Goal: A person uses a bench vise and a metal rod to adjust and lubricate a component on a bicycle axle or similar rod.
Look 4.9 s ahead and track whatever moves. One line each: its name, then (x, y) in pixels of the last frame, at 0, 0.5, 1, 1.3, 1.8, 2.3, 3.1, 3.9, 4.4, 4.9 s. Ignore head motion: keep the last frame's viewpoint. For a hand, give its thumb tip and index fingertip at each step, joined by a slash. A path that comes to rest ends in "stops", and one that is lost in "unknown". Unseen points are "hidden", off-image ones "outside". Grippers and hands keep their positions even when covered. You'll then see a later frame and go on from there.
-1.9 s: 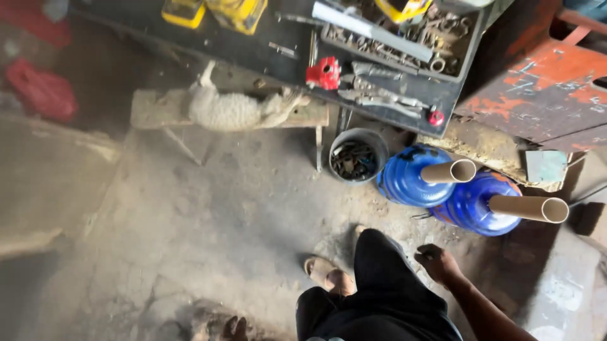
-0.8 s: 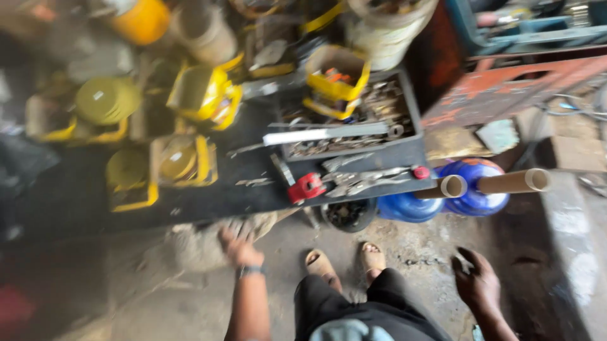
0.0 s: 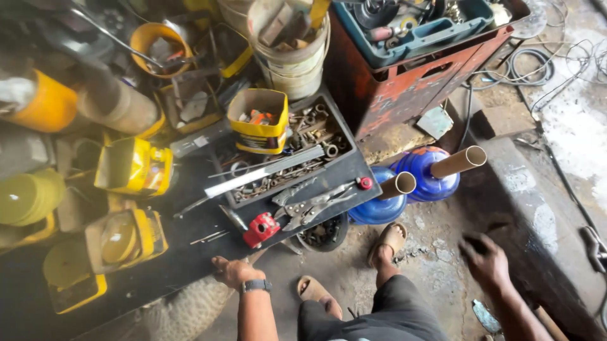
left hand: (212, 260)/(219, 266) (212, 252)/(219, 263) (216, 247)/(214, 262) (223, 254)/(206, 272) outside outside (405, 274)/(392, 265) (501, 174)/(491, 172) unknown
right hand: (460, 242)/(463, 237) (413, 193)/(411, 189) (415, 258)/(413, 251) (408, 279)/(404, 272) (436, 272)/(437, 271) (472, 321)/(470, 320) outside outside outside outside

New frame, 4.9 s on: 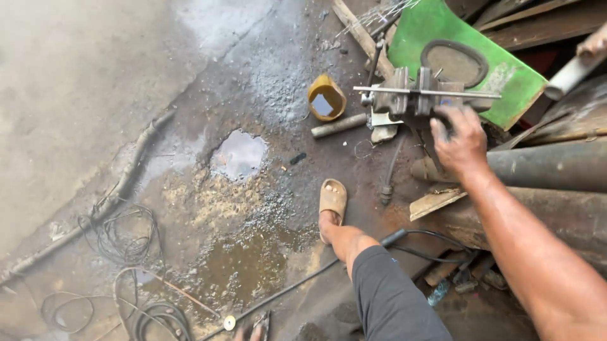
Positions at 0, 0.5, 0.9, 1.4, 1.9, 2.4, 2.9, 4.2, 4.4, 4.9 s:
thin metal rod: (427, 92) (426, 94) (428, 97) (433, 98) (426, 169) (390, 159) (337, 212) (393, 174) (390, 184) (394, 216)
small black lever bracket: hidden hidden hidden hidden hidden (384, 160) (336, 199) (376, 160) (379, 166) (390, 197)
left hand: (265, 305)/(253, 301) (318, 143)/(313, 137) (322, 146)/(320, 141) (360, 99)/(366, 75) (363, 84)/(374, 51) (378, 163)/(377, 162) (332, 194)/(327, 203) (387, 175)/(384, 172) (392, 198)/(385, 195) (387, 217)/(380, 221)
right hand: (434, 127)/(435, 113) (414, 96)/(414, 87) (414, 100)/(415, 90) (423, 96)/(426, 88) (425, 176)/(431, 172) (382, 158)/(390, 155) (331, 206)/(338, 192) (380, 197)/(401, 173) (382, 198)/(403, 178) (350, 241)/(401, 222)

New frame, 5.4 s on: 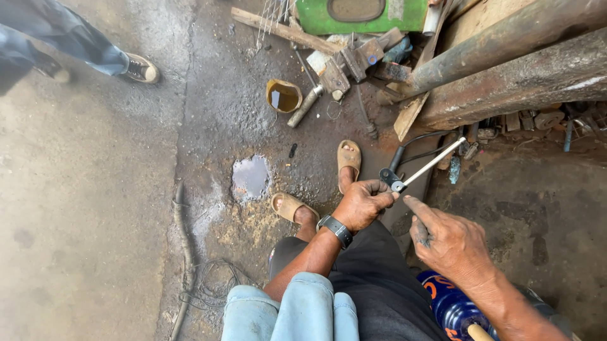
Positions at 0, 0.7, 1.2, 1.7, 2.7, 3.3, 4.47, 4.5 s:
thin metal rod: (403, 186) (408, 191) (412, 184) (402, 176) (391, 133) (393, 124) (409, 161) (410, 162)
small black lever bracket: (392, 181) (396, 187) (440, 144) (424, 134) (374, 128) (375, 124) (387, 161) (388, 160)
left hand: (397, 193)/(385, 203) (396, 202)/(396, 204) (398, 203)/(396, 199) (390, 193)/(387, 189) (371, 146)/(373, 152) (372, 141)/(371, 156) (374, 157)/(370, 167) (375, 160)/(369, 168)
right hand: (421, 223)/(408, 198) (420, 206)/(417, 197) (447, 155)/(444, 166) (429, 145)/(428, 155) (382, 141)/(379, 143) (379, 134)/(379, 133) (391, 170)/(392, 160) (393, 174)/(394, 163)

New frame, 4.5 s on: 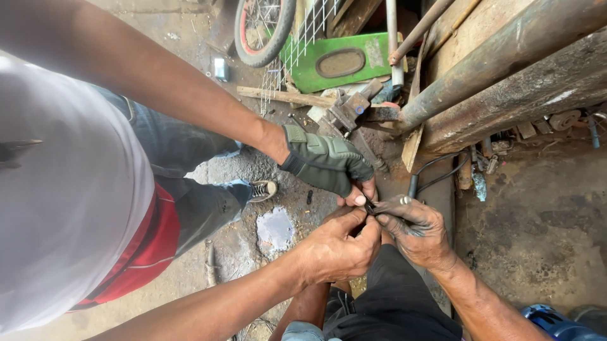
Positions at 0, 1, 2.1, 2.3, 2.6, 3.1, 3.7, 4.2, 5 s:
thin metal rod: (389, 206) (412, 218) (476, 293) (467, 284) (415, 249) (382, 195) (358, 145) (372, 158) (384, 158)
small black lever bracket: (370, 207) (413, 223) (467, 248) (461, 248) (424, 243) (388, 190) (362, 139) (370, 153) (357, 149)
left hand: (358, 209)/(355, 216) (410, 234)/(415, 226) (457, 322)/(466, 285) (459, 315)/(442, 270) (421, 259)/(420, 244) (377, 192)/(378, 187) (351, 138)/(349, 137) (378, 151)/(374, 142) (395, 159)/(386, 155)
right hand: (378, 218)/(376, 208) (412, 230)/(416, 210) (463, 269)/(450, 253) (445, 276)/(437, 254) (427, 258)/(428, 246) (398, 212)/(391, 205) (364, 155)/(359, 149) (378, 173)/(377, 165) (387, 172)/(382, 170)

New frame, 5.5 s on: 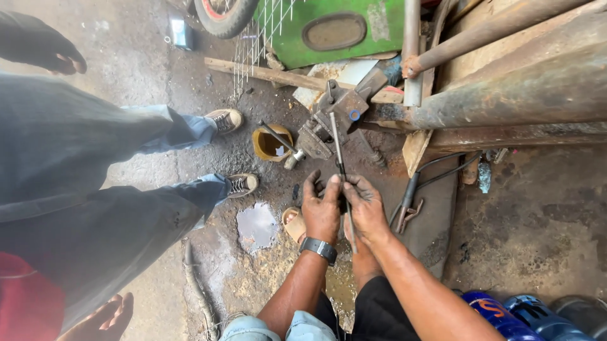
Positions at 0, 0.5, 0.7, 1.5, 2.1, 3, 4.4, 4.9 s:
thin metal rod: (343, 178) (328, 139) (330, 136) (331, 132) (326, 137) stops
small black lever bracket: (342, 177) (321, 156) hidden hidden hidden hidden hidden hidden
left hand: (338, 178)/(320, 172) (310, 184)/(309, 175) (303, 175)/(303, 169) (301, 158)/(298, 154) (281, 147)/(278, 135) (281, 177)/(273, 166) (299, 294)/(290, 290) (312, 269)/(308, 263)
right hand: (344, 183)/(338, 178) (320, 156)/(320, 153) (318, 151)/(318, 151) (359, 189)/(358, 186) (330, 141)/(327, 137) (333, 138)/(329, 133) (335, 137)/(327, 128) (350, 139)/(329, 127)

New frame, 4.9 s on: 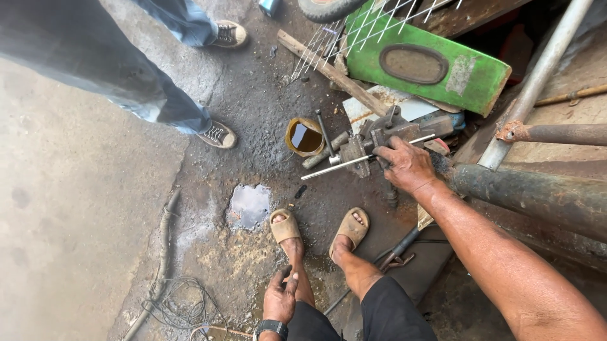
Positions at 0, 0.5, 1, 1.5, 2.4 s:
left hand: (295, 275)/(291, 267) (273, 304)/(269, 297) (241, 319)/(239, 310) (247, 314)/(245, 304) (210, 340)/(210, 326)
right hand: (389, 170)/(376, 149) (383, 170)/(370, 147) (384, 168)/(376, 150) (382, 168)/(376, 147) (397, 291)/(411, 281)

